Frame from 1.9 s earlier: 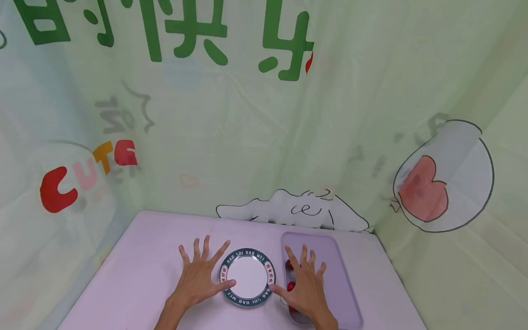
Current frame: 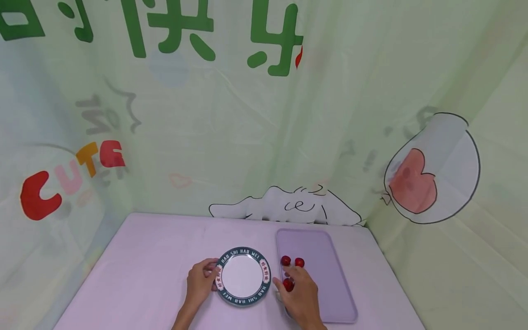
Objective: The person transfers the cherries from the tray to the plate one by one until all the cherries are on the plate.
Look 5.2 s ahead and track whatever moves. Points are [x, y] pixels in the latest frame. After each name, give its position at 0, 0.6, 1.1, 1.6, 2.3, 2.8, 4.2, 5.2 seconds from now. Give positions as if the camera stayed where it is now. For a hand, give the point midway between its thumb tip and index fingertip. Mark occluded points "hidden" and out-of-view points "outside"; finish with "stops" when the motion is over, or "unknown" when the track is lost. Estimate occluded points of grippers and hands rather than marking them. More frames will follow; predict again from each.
pair of red cherries: [288, 290] [288, 290] hidden hidden hidden [287, 289] [287, 287] [281, 282]
right hand: [290, 274] [285, 282] [283, 288] [284, 289] [287, 288] [297, 278] [312, 277] [308, 277]

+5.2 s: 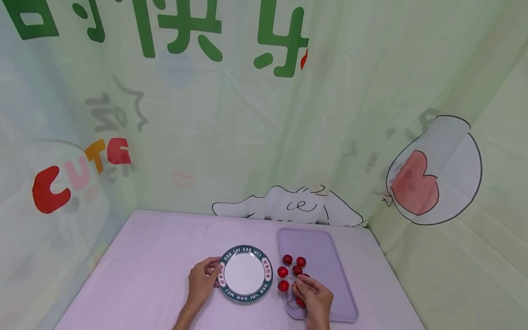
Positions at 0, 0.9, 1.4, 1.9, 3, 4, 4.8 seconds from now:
pair of red cherries: [283, 280] [278, 278] [276, 277] [273, 276] [263, 278] [260, 281] [257, 282]
right hand: [310, 275] [305, 274] [304, 275] [300, 274] [290, 273] [286, 276] [283, 279]

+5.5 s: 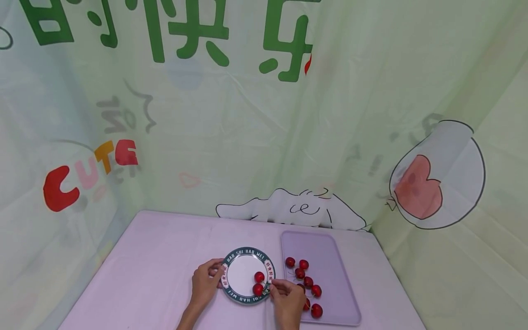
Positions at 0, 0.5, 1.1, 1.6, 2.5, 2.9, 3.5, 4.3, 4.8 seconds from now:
right hand: [284, 281] [284, 281] [286, 281] [290, 278] [301, 277] [305, 277] [311, 279] [314, 288] [315, 290]

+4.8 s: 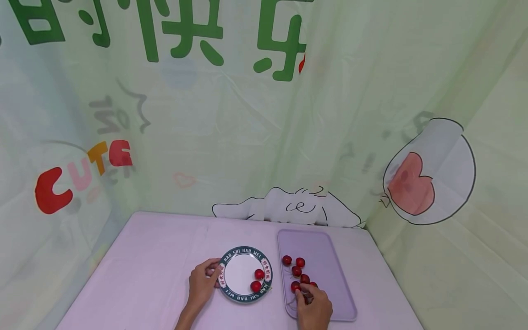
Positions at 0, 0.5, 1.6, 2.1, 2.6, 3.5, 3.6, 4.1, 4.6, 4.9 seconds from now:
right hand: [311, 287] [314, 287] [333, 282] [345, 290] [341, 293] [339, 294] [339, 293] [338, 291] [335, 285] [334, 285]

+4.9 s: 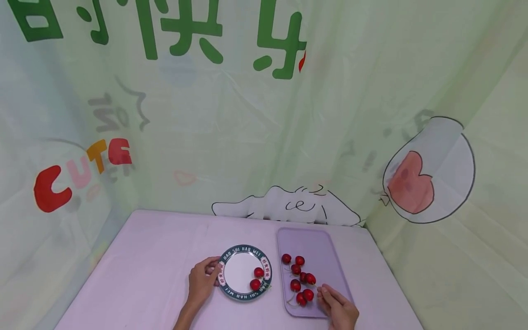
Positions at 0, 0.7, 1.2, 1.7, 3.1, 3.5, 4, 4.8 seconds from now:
pair of red cherries: [309, 287] [303, 285] [294, 281] [284, 280] [269, 281] [265, 282] [262, 282] [252, 283]
right hand: [333, 283] [327, 282] [317, 278] [308, 275] [295, 274] [289, 276] [286, 277] [277, 275]

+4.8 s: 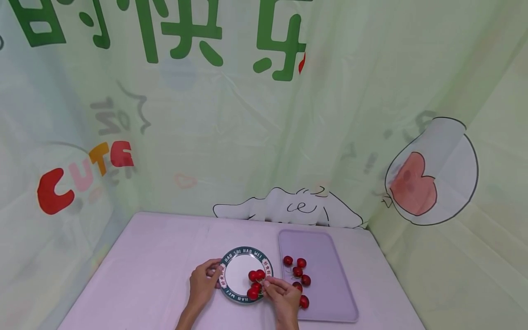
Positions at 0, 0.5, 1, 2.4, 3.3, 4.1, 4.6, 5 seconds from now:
right hand: [278, 277] [274, 277] [271, 278] [284, 278] [302, 282] [304, 294] stops

